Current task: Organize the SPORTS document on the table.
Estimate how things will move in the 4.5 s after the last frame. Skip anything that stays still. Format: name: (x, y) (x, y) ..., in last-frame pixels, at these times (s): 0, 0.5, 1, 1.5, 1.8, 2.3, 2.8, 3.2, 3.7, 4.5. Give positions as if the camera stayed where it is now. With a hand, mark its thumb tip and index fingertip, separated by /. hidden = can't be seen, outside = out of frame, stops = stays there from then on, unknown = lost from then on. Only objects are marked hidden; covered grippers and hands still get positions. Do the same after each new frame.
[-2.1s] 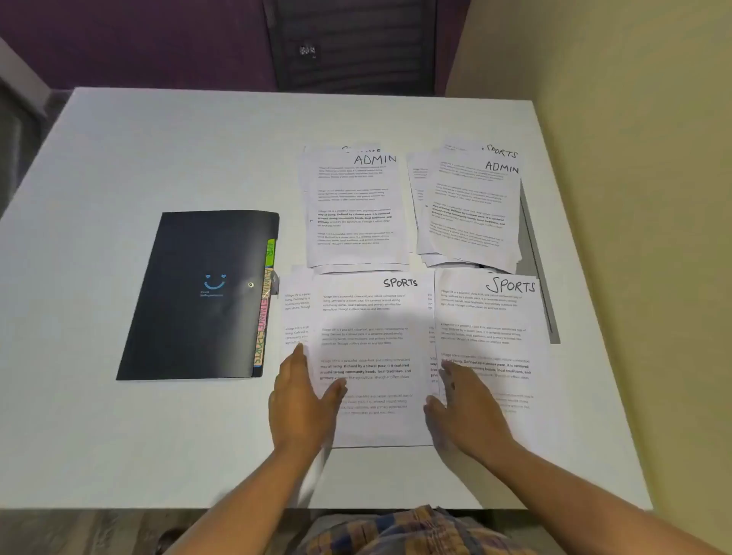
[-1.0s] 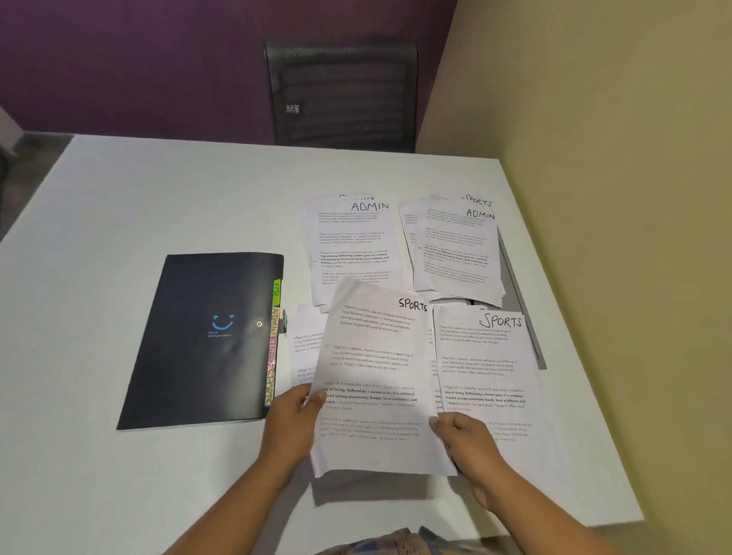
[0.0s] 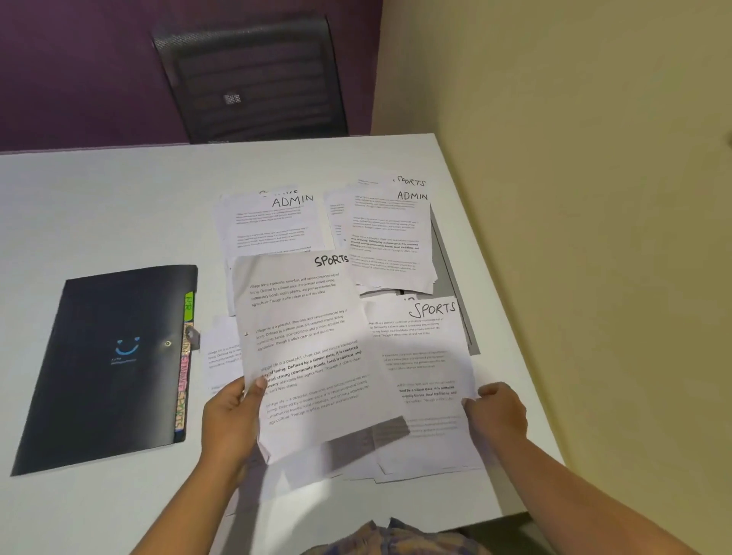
SPORTS sheet with small bold heading: (315, 350) (314, 349) (306, 347) (284, 354) (304, 282) (349, 355) (347, 372) hidden hidden hidden
SPORTS sheet: (426, 383) (433, 383) (467, 340) (366, 372) (357, 379) (350, 372) (350, 382) (341, 369) (324, 355) (372, 302)
ADMIN sheet: (274, 227) (274, 227) (274, 227) (274, 227) (274, 227) (274, 227) (274, 227) (274, 227) (274, 227) (273, 243)
left hand: (264, 378)/(268, 372) (262, 376)/(264, 368) (253, 377)/(257, 368) (277, 379)/(288, 372) (275, 373)/(296, 372) (291, 383)/(290, 388) (293, 386)/(298, 373) (275, 387)/(275, 404) (254, 372)/(266, 375) (239, 268)/(217, 271)
right hand: (466, 398)/(480, 392) (495, 396)/(489, 389) (535, 367)/(531, 358) (426, 370)/(420, 369) (407, 377)/(395, 372) (368, 372)/(395, 383) (370, 383)/(374, 358) (369, 386)/(368, 391) (369, 384)/(359, 372) (401, 314)/(397, 310)

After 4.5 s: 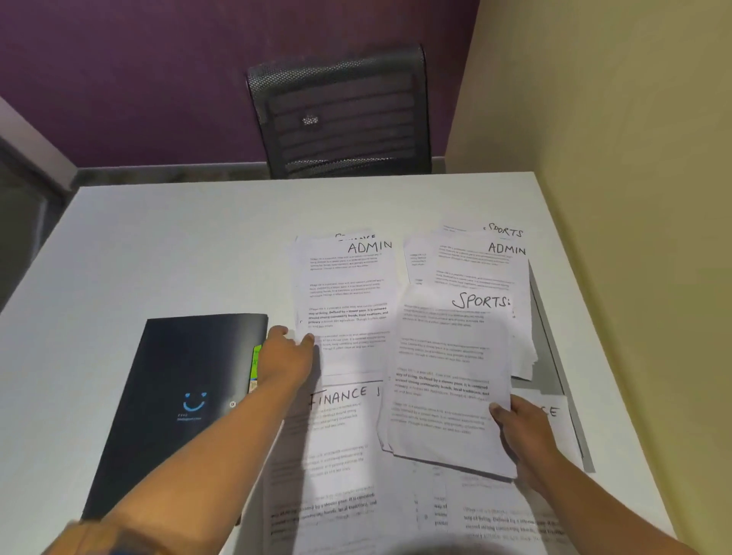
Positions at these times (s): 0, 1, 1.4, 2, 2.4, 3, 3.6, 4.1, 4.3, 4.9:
SPORTS sheet: hidden (322, 222) (320, 223) hidden hidden hidden hidden hidden (300, 261) (285, 275)
ADMIN sheet: (349, 307) (347, 309) (352, 311) (356, 307) (345, 315) (352, 313) (373, 317) (350, 306) (341, 314) (341, 314)
left hand: (311, 333)/(288, 330) (321, 328)/(316, 320) (319, 326)/(310, 319) (336, 316)/(323, 322) (314, 326)/(314, 313) (306, 315)/(319, 305) (326, 341)/(338, 327) (328, 319)/(296, 312) (309, 294)/(312, 305) (280, 285)/(274, 281)

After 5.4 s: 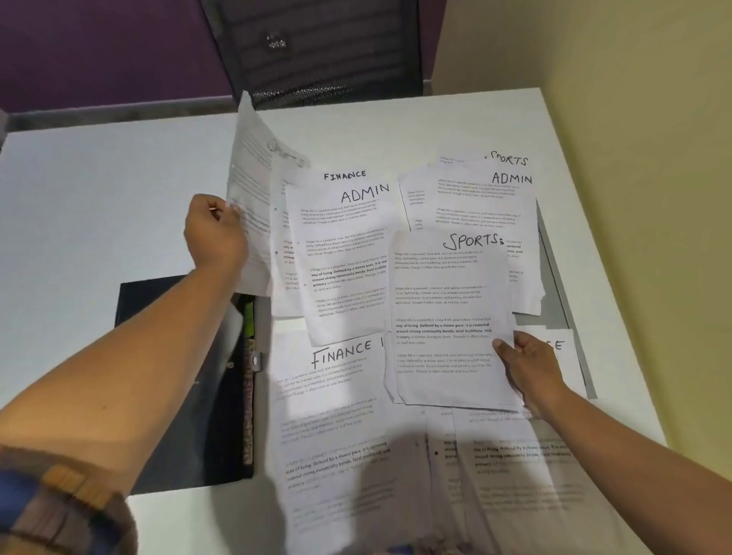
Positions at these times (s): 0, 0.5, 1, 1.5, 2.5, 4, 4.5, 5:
SPORTS sheet with small bold heading: hidden hidden (486, 222) (467, 228) hidden hidden hidden hidden
SPORTS sheet: (452, 317) (451, 313) (467, 241) (454, 262) hidden hidden hidden hidden
SPORTS sheet: (252, 200) (308, 178) (432, 384) (435, 409) (458, 417) (381, 274) (386, 258) (387, 261)
ADMIN sheet: (489, 215) (489, 215) (489, 215) (489, 215) (489, 215) (487, 238) (481, 231) (477, 218)
left hand: (228, 204)/(225, 208) (232, 199)/(211, 205) (368, 374)/(337, 357) (379, 414)/(377, 382) (399, 397)/(411, 392) (343, 305)/(348, 303) (347, 283)/(350, 283) (347, 284)/(353, 282)
right hand: (494, 340)/(491, 336) (496, 341)/(492, 331) (476, 388)/(476, 357) (497, 408)/(485, 394) (485, 418)/(498, 394) (521, 271)/(531, 285) (513, 283)/(516, 279) (498, 238)/(487, 244)

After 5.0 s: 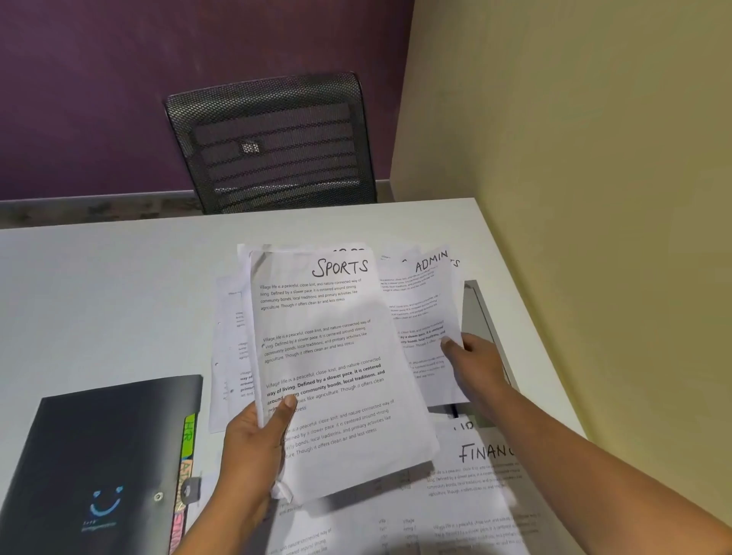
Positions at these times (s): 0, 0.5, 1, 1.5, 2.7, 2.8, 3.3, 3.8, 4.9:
SPORTS sheet with small bold heading: hidden hidden hidden hidden (247, 325) (254, 333) (218, 358) (278, 339) hidden
SPORTS sheet: hidden hidden hidden hidden hidden hidden (297, 380) (325, 383) hidden
SPORTS sheet: (337, 368) (334, 379) (328, 393) (328, 393) (285, 486) (277, 505) outside hidden hidden
SPORTS sheet with RECEIVED stamp: (454, 280) (444, 302) (441, 303) (459, 311) (445, 539) outside outside outside outside
ADMIN sheet: (421, 326) (391, 327) stops
left hand: (295, 397)/(301, 393) (293, 401)/(296, 399) (288, 414)/(289, 426) (288, 414)/(291, 426) (262, 532)/(264, 504) (263, 551)/(264, 520) outside outside (343, 512)/(353, 529)
right hand: (447, 336)/(439, 341) (434, 347)/(452, 362) (438, 349)/(436, 355) (473, 324)/(468, 336) (511, 537)/(498, 531) (503, 554)/(493, 542) outside outside (467, 531)/(470, 518)

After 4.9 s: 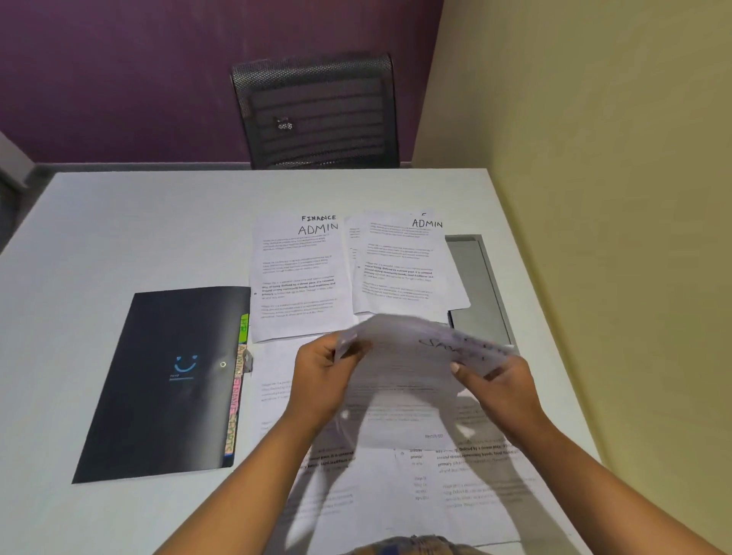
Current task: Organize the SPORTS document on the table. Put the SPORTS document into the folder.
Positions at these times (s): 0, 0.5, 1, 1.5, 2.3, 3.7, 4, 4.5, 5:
SPORTS sheet with RECEIVED stamp: (414, 372) (423, 355) (441, 349) (440, 321) (372, 388) (310, 408) (301, 391) (205, 356) (193, 365)
black folder with smiley face: (169, 380) (169, 380) (169, 380) (169, 380) (169, 380) (148, 356) (152, 353) (165, 369) (155, 372)
left hand: (365, 344)/(372, 348) (380, 334)/(386, 329) (394, 338)/(394, 315) (394, 318)/(396, 313) (272, 400)/(279, 414) (120, 421)/(93, 369) (127, 427)/(140, 363) (164, 430)/(166, 382) (176, 424)/(173, 384)
right hand: (450, 367)/(452, 354) (456, 339)/(451, 332) (452, 362)/(463, 365) (451, 350)/(454, 338) (406, 394)/(403, 386) (344, 434)/(337, 441) (337, 417)/(326, 417) (260, 349)/(263, 385) (237, 358)/(246, 385)

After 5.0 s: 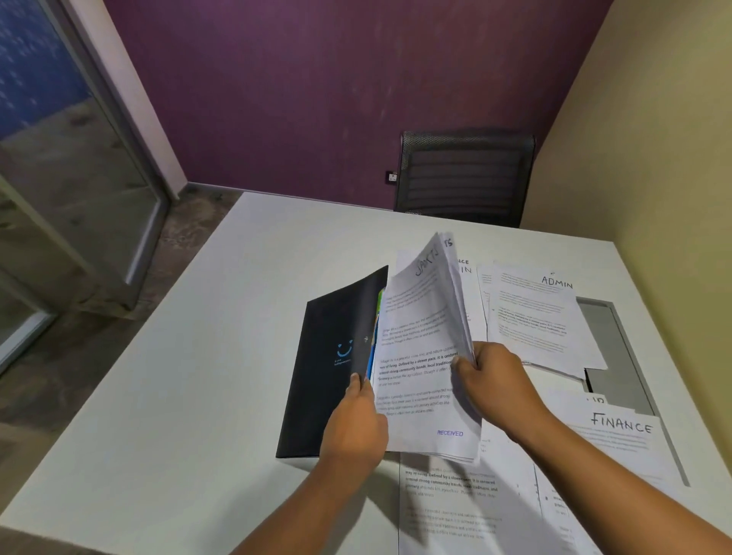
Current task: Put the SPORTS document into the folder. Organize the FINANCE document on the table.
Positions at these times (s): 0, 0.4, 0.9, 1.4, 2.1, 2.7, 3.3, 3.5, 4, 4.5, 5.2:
SPORTS sheet with RECEIVED stamp: (421, 355) (405, 351) (389, 358) (385, 339) (388, 363) hidden hidden hidden hidden hidden hidden
black folder with smiley face: (334, 360) (339, 363) (347, 367) (357, 364) (348, 372) (316, 384) stops
FINANCE sheet: (455, 486) (455, 486) (455, 486) (455, 486) (455, 486) (455, 486) (455, 486) (456, 468) (454, 468) (463, 460) (477, 419)
FINANCE sheet: (623, 481) (623, 481) (623, 481) (623, 481) (623, 481) (623, 481) (623, 481) (623, 481) (646, 510) (658, 506) (614, 450)
left hand: (373, 405)/(366, 372) (376, 410)/(367, 373) (374, 422)/(358, 379) (382, 414)/(374, 376) (405, 410)/(377, 375) (375, 451)/(361, 422) (408, 467)/(391, 433) (440, 476)/(419, 473) (434, 475)/(416, 469) (427, 459)/(436, 464) (492, 440)/(496, 439)
right hand: (459, 356)/(471, 380) (432, 350)/(437, 367) (381, 368)/(398, 362) (392, 382)/(391, 381) (449, 393)/(456, 391) (566, 538)/(565, 533) (603, 521)/(603, 513) (647, 524)/(642, 505) (690, 546)/(722, 536) (712, 548)/outside (670, 486)/(664, 484)

